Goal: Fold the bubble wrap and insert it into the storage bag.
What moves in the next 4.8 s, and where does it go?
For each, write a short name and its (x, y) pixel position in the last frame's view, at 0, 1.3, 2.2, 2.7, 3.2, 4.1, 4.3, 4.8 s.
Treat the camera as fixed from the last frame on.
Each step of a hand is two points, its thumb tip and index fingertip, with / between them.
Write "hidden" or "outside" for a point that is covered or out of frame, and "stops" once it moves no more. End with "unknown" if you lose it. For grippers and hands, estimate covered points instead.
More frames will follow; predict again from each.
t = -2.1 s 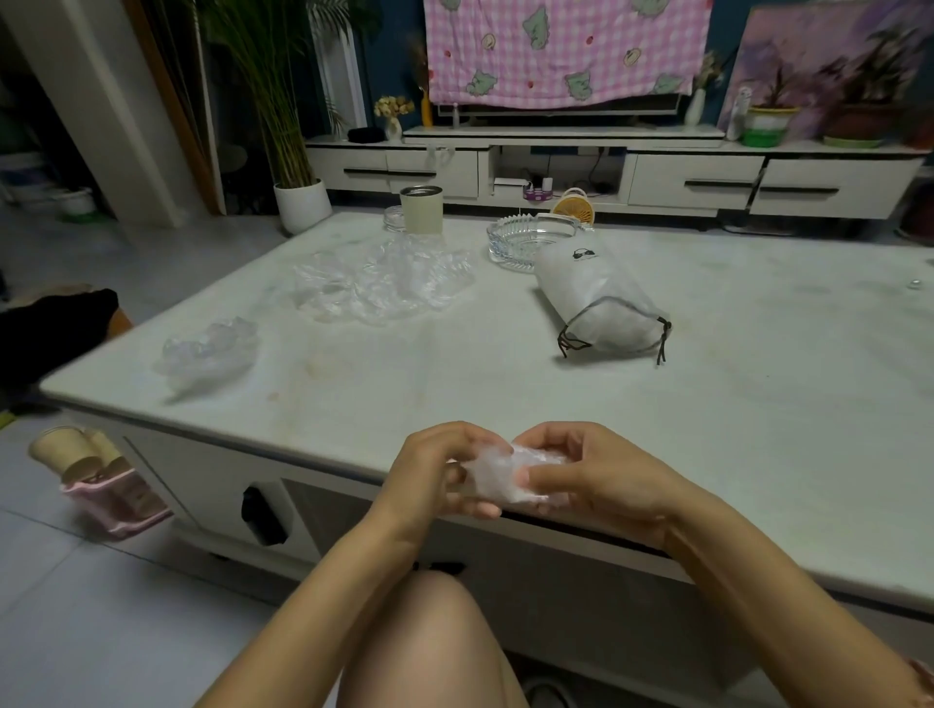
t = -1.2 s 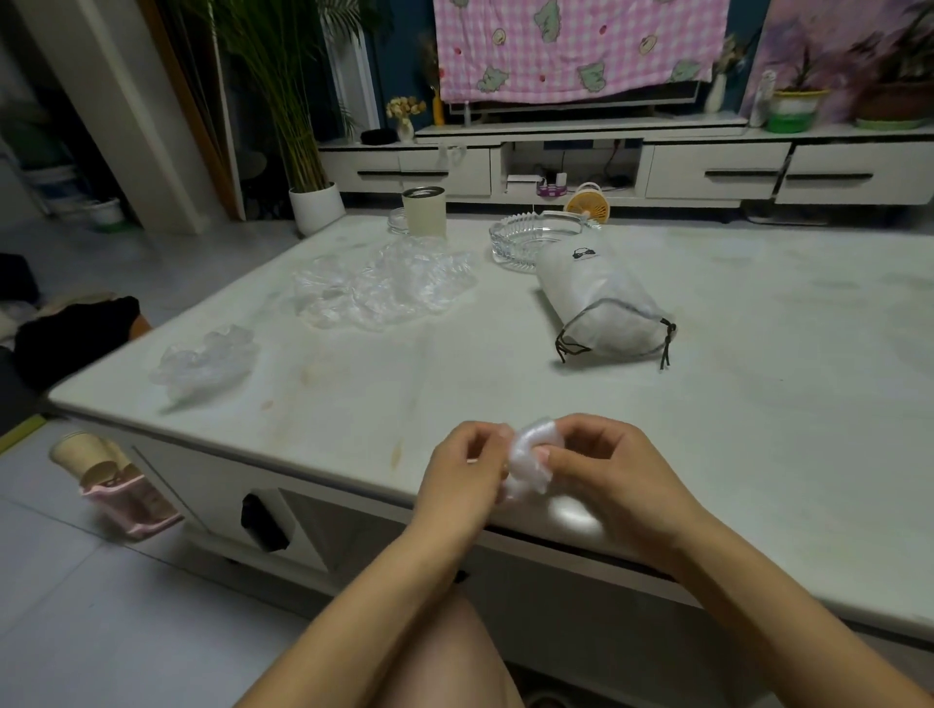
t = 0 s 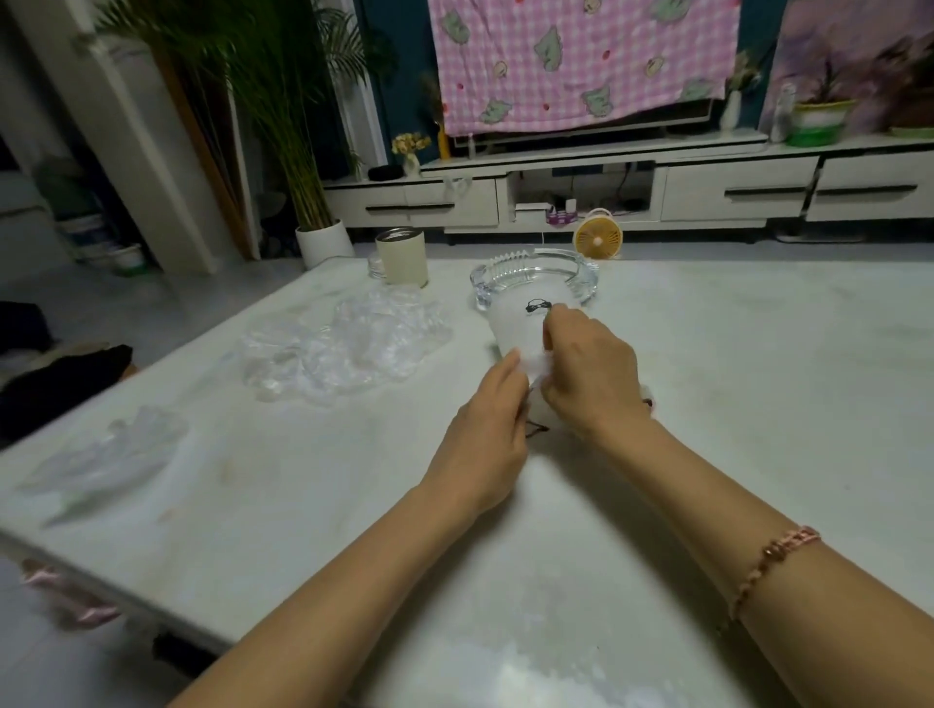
clear plastic wrap piece: (111, 454) (203, 470) (520, 516) (537, 565) (517, 578) (549, 583) (529, 603) (530, 596)
white drawstring storage bag: (528, 333) (534, 365) stops
left hand: (521, 392)/(532, 359) (171, 417)/(182, 430) (374, 469)/(396, 462) (540, 621)/(502, 514) (502, 605)/(459, 522) (496, 589)/(437, 520) (459, 553)/(482, 497) (575, 701)/(502, 507)
right hand: (555, 360)/(554, 334) (204, 483)/(270, 390) (489, 693)/(519, 644) (572, 538)/(593, 583) (616, 526)/(638, 548) (627, 504)/(648, 488) (550, 504)/(529, 474) (553, 616)/(553, 507)

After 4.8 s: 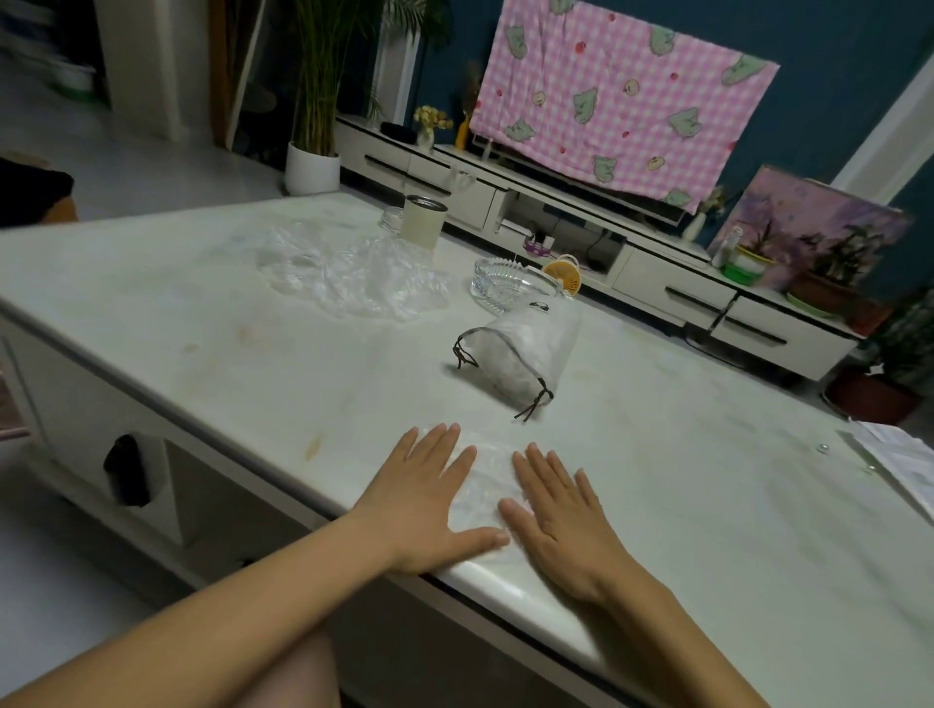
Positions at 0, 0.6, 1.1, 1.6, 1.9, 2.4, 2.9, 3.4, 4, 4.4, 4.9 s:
clear plastic wrap piece: (486, 489) (494, 470) (500, 458) (533, 517) (513, 516) (497, 500) (457, 482) (443, 438) (450, 433) (442, 441) (453, 463)
left hand: (514, 538)/(480, 430) (483, 518)/(477, 454) (452, 410)/(428, 396) (522, 421)/(492, 417) (457, 349)/(442, 365) (498, 436)/(497, 443) (457, 446)/(473, 448) (439, 426)/(438, 432) (447, 419)/(451, 423) (435, 426)/(440, 410) (415, 439)/(435, 452)
right hand: (507, 497)/(512, 443) (549, 464)/(543, 486) (556, 440)/(572, 462) (519, 429)/(514, 401) (490, 461)/(514, 476) (493, 449)/(477, 425) (534, 462)/(498, 383) (417, 478)/(422, 475) (457, 438)/(480, 405) (453, 460)/(470, 456) (449, 442)/(421, 449)

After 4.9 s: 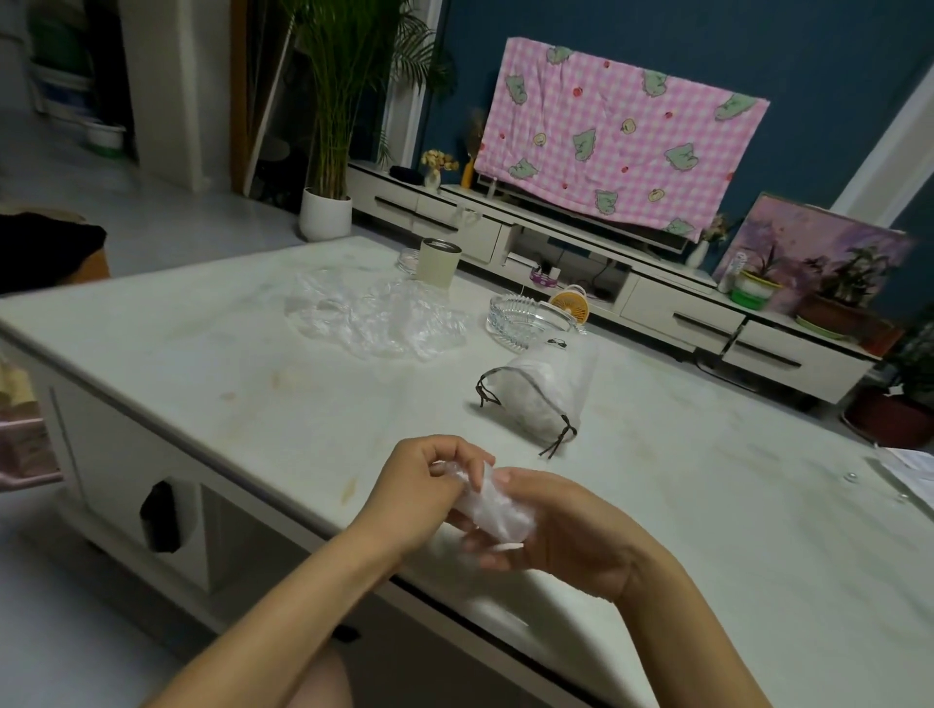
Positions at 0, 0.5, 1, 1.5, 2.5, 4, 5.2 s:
clear plastic wrap piece: (490, 505) (491, 499) (472, 488) (523, 424) (620, 426) hidden hidden
clear plastic wrap piece: hidden hidden hidden hidden hidden (508, 417) (596, 529)
white drawstring storage bag: (540, 385) (540, 385) (540, 385) (540, 385) (617, 404) stops
left hand: (450, 481)/(474, 496) (482, 479)/(475, 481) (471, 463)/(498, 474) (481, 410)/(479, 406) (622, 410)/(627, 394) (485, 432)/(480, 430) (546, 474)/(521, 439)
right hand: (487, 485)/(458, 492) (485, 486)/(477, 491) (474, 503)/(463, 490) (520, 436)/(531, 423) (612, 413)/(642, 407) (532, 442)/(541, 381) (641, 502)/(653, 521)

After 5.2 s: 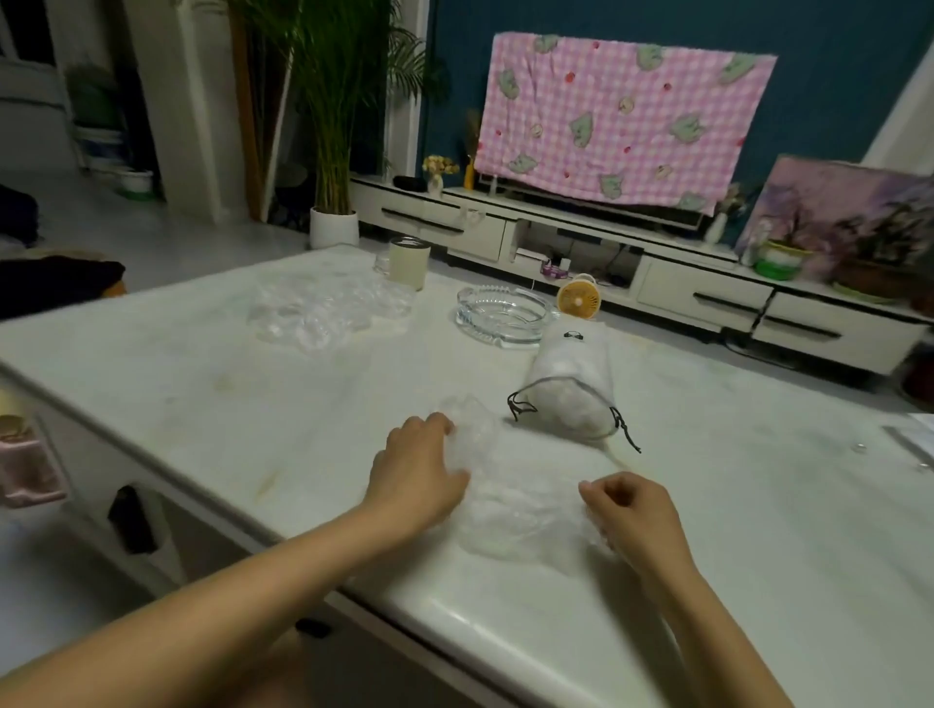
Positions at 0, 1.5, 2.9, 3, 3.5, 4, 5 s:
clear plastic wrap piece: (525, 511) (546, 559) (538, 511) (537, 511) (573, 585) (518, 538) (431, 477)
left hand: (468, 456)/(449, 423) (572, 544)/(524, 472) (502, 465)/(470, 447) (499, 464)/(462, 446) (558, 482)/(520, 480) (497, 485)/(497, 493) (442, 474)/(444, 463)
right hand: (577, 481)/(587, 499) (548, 547)/(540, 494) (583, 480)/(607, 514) (594, 483)/(617, 505) (538, 496)/(531, 456) (519, 482)/(504, 458) (411, 518)/(400, 523)

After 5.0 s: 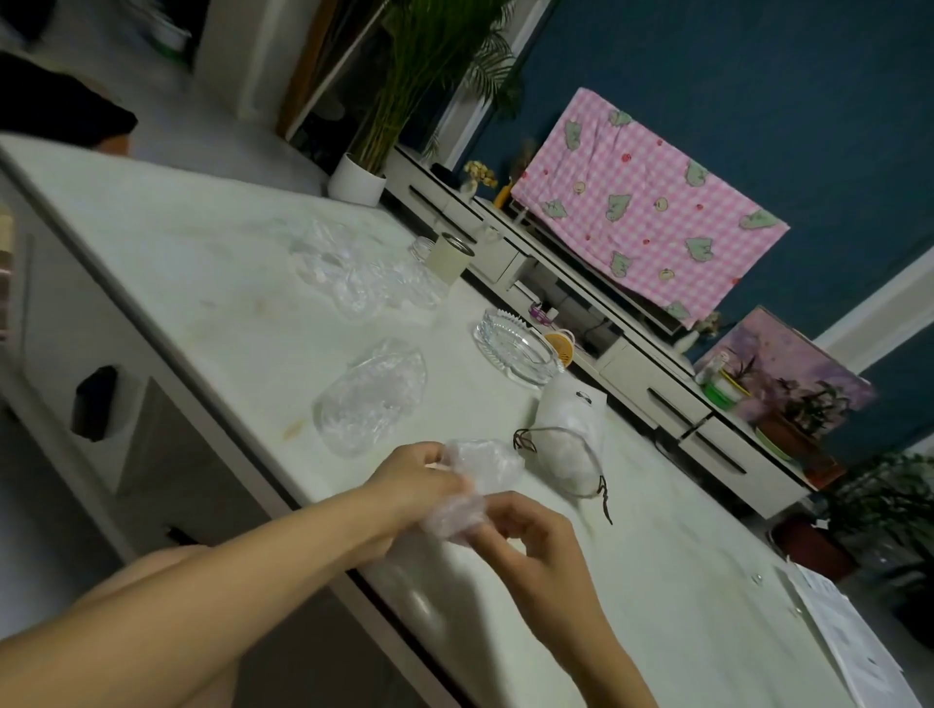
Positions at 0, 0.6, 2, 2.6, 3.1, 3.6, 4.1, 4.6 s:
clear plastic wrap piece: (470, 486) (486, 489) (485, 500) (576, 462) (598, 497) hidden hidden hidden
clear plastic wrap piece: (371, 396) (371, 396) (371, 396) (371, 396) (371, 396) (371, 396) (394, 382) (477, 491)
white drawstring storage bag: (566, 435) (566, 435) (566, 435) (577, 421) (590, 447) stops
left hand: (469, 484)/(473, 475) (472, 487)/(475, 478) (481, 488)/(497, 476) (547, 422)/(544, 406) (606, 485)/(598, 492) (571, 472)/(570, 454) (380, 406)/(363, 390) (470, 446)/(476, 469)
right hand: (454, 520)/(447, 521) (485, 504)/(482, 461) (487, 531)/(464, 495) (571, 474)/(596, 464) (606, 492)/(632, 484) (597, 496)/(610, 468) (515, 488)/(511, 469) (503, 502)/(508, 482)

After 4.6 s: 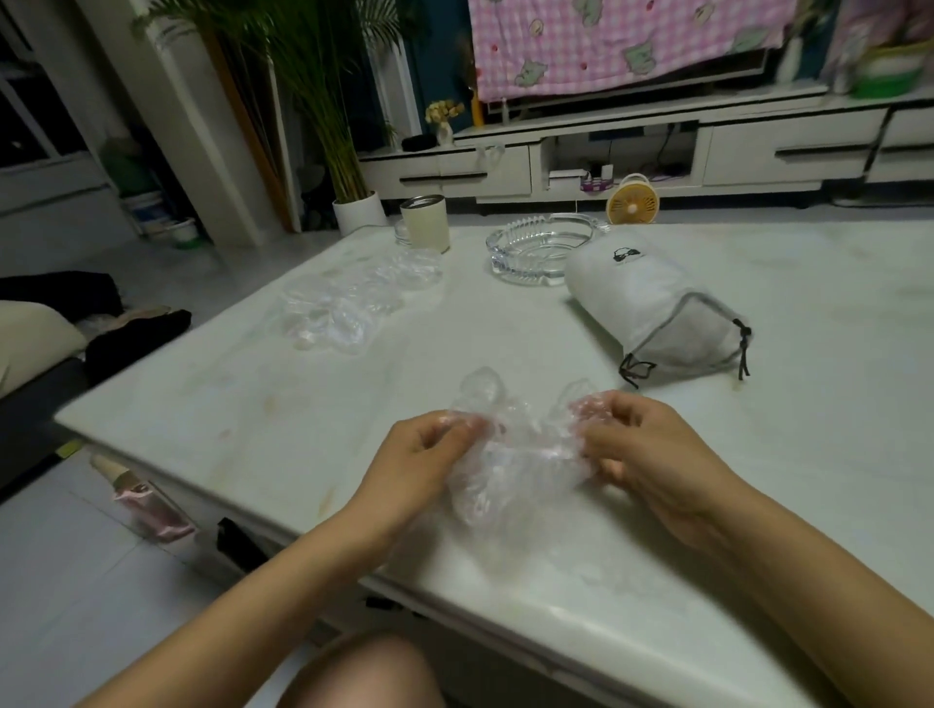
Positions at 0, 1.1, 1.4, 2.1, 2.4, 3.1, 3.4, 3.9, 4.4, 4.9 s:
clear plastic wrap piece: (521, 455) (526, 489) (523, 523) (556, 504) (539, 506) (529, 485) (544, 465) (530, 459) (528, 455) (530, 497)
left hand: (479, 415)/(501, 434) (486, 382)/(478, 363) (535, 456)/(527, 428) (539, 433)/(544, 394) (565, 508)/(526, 423) (545, 566)/(529, 458) (491, 483)/(486, 505) (494, 477)/(484, 502) (476, 421)/(445, 424) (510, 447)/(457, 460)
right hand: (575, 439)/(564, 416) (625, 401)/(645, 411) (524, 457)/(512, 428) (563, 421)/(546, 396) (539, 504)/(520, 415) (568, 504)/(564, 496) (580, 542)/(562, 469) (577, 442)/(599, 474) (565, 394)/(599, 401) (510, 463)/(504, 397)

